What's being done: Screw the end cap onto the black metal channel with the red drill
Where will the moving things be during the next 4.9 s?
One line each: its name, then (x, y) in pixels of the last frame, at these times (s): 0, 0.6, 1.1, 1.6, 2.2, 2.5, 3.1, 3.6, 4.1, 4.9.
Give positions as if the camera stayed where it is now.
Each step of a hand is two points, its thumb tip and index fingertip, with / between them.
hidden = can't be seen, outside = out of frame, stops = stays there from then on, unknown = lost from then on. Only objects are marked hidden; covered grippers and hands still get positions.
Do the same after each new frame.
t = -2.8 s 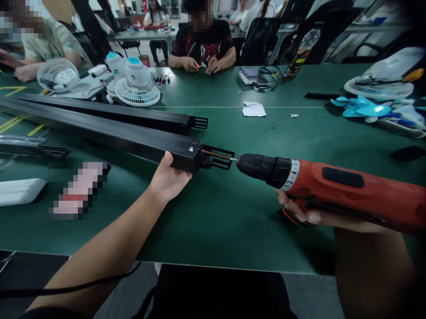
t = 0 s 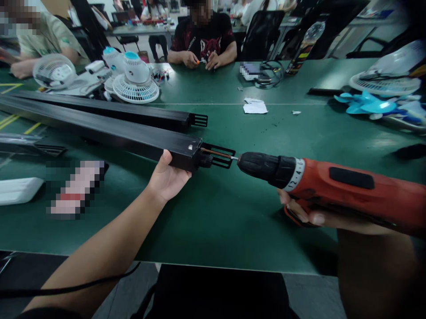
right hand: (302, 217)/(280, 207) (303, 219)/(279, 204) (302, 218)/(284, 186) unknown

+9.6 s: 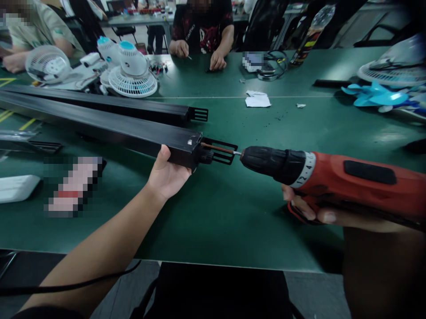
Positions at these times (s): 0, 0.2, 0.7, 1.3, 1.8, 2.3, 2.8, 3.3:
long black metal channel: (110, 125) (110, 124) (110, 124) (107, 124) (106, 124) (105, 124) (104, 124) (100, 124)
right hand: (312, 215)/(284, 199) (311, 215)/(283, 197) (309, 214)/(282, 200) (303, 211)/(287, 203) unknown

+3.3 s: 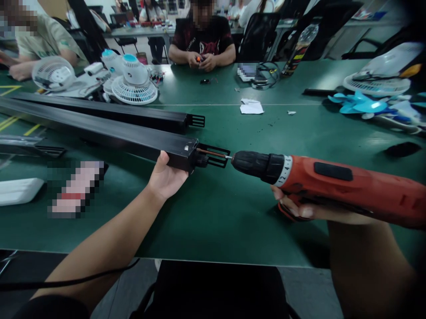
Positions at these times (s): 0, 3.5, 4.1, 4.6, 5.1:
left hand: (160, 144)/(180, 141) (166, 151)/(183, 145) (168, 151)/(177, 153) (171, 152)/(179, 153) (168, 150)/(180, 150)
right hand: (291, 213)/(274, 201) (288, 210)/(271, 193) (290, 209)/(271, 154) (291, 211)/(275, 153) (290, 212)/(273, 177)

